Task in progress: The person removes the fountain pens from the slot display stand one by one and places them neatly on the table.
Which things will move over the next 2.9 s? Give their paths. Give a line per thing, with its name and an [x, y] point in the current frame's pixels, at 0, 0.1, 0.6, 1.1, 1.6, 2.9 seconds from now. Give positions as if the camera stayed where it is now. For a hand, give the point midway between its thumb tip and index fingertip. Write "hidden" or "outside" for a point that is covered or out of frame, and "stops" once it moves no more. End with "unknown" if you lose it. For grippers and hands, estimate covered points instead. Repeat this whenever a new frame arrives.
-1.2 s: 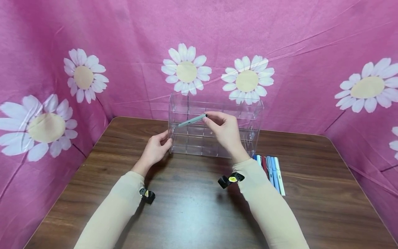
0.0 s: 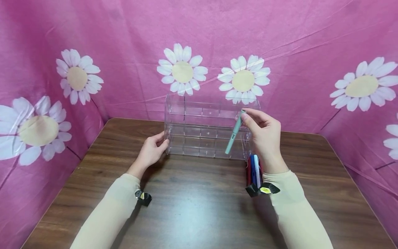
mint green fountain pen: [234, 134] [236, 136] [243, 144] [255, 150] [267, 158] hidden
right hand: [247, 112] [249, 113] [255, 122] [266, 127] [275, 136] unknown

